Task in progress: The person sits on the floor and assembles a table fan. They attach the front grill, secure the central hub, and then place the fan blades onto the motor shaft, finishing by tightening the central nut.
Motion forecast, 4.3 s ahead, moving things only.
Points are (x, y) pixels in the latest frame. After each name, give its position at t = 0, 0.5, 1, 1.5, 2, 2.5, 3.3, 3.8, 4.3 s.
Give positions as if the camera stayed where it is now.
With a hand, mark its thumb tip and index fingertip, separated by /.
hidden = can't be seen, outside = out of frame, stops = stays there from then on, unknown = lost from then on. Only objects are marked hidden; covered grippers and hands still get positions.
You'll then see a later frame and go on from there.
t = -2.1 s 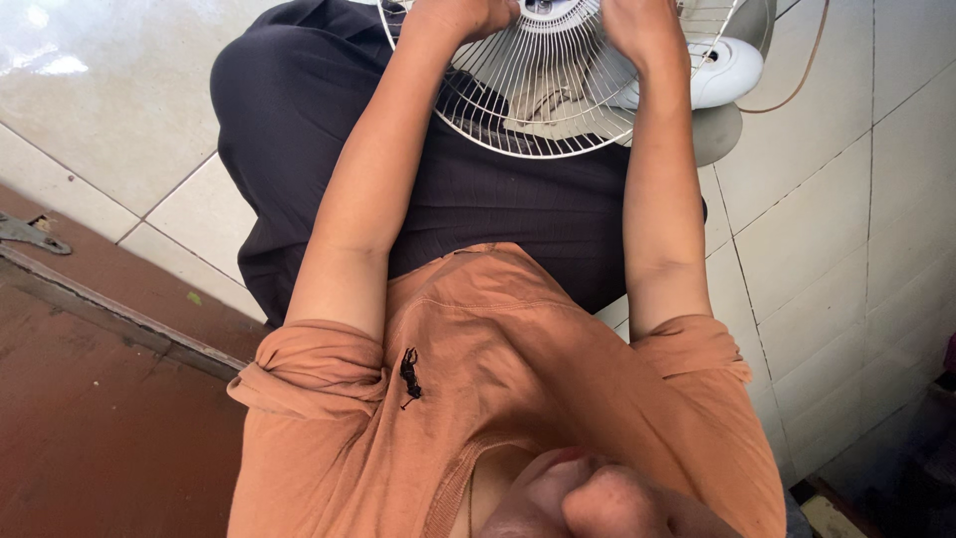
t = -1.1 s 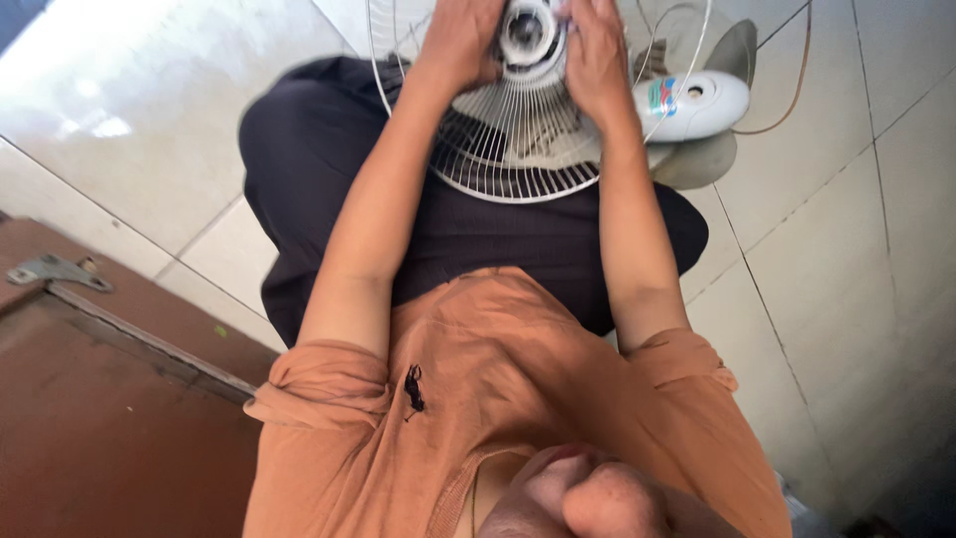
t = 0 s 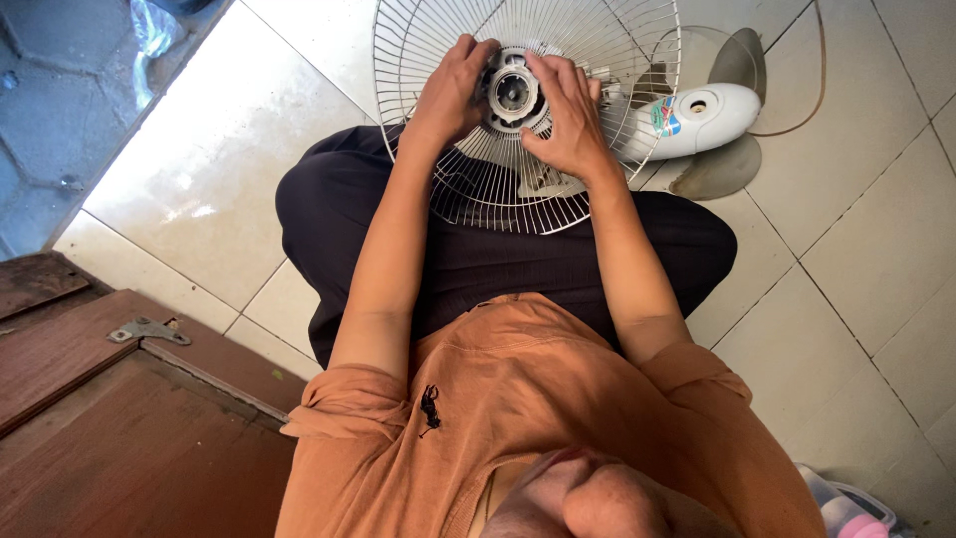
right hand: (526, 129)/(532, 59) (508, 127)/(525, 54) (500, 126)/(528, 60) (497, 127)/(525, 67) (495, 125)/(527, 62) (499, 124)/(524, 60) (493, 122)/(523, 70) (496, 120)/(515, 63) (502, 126)/(518, 64)

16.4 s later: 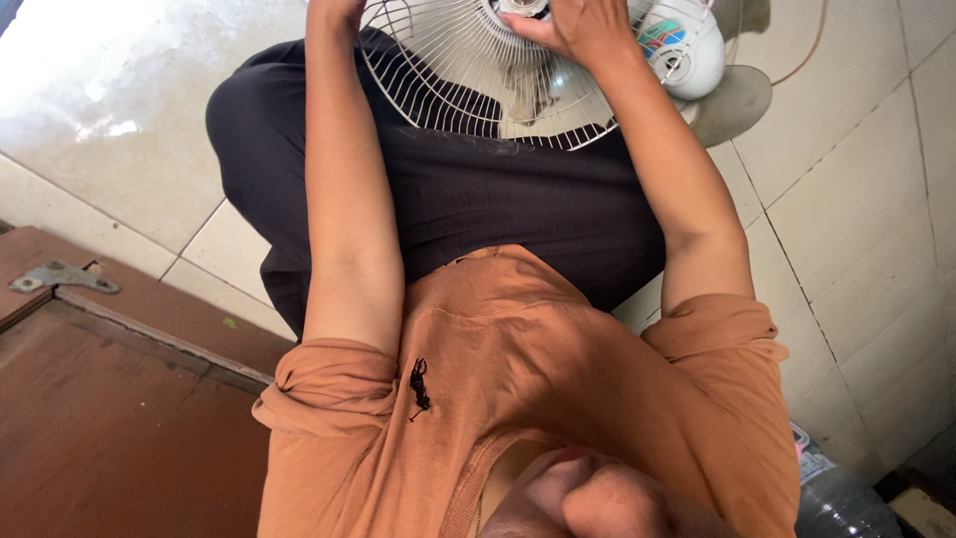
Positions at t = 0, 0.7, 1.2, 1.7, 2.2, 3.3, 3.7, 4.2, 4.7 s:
white plastic locking ring: hidden hidden (524, 9) outside (551, 2) outside stops
translucent gray three-blade propeller: (705, 63) (705, 63) (705, 63) (705, 63) (705, 63) (705, 63) (705, 63) (701, 43) (799, 47)

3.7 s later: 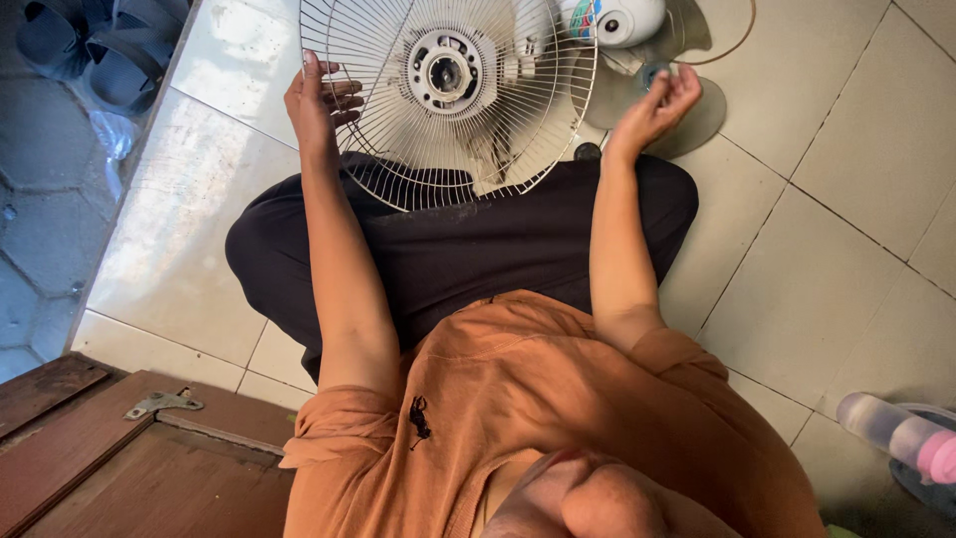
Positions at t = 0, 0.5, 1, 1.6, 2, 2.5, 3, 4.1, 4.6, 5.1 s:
white fan body with wire grill: (447, 72) (448, 74) (447, 72) (444, 49) (440, 59) stops
translucent gray three-blade propeller: (656, 78) (653, 79) (733, 48) (503, 83) (458, 78) (452, 79) (451, 73) (451, 69) (453, 66) (438, 55)
right hand: (652, 81)/(670, 73) (621, 90)/(617, 98) (723, 102)/(723, 108) (592, 112)/(594, 94) (539, 94)/(538, 93) (532, 90)/(531, 89) (529, 82)/(528, 82) (452, 108)/(439, 38) (450, 103)/(447, 37) (636, 33)/(635, 25)

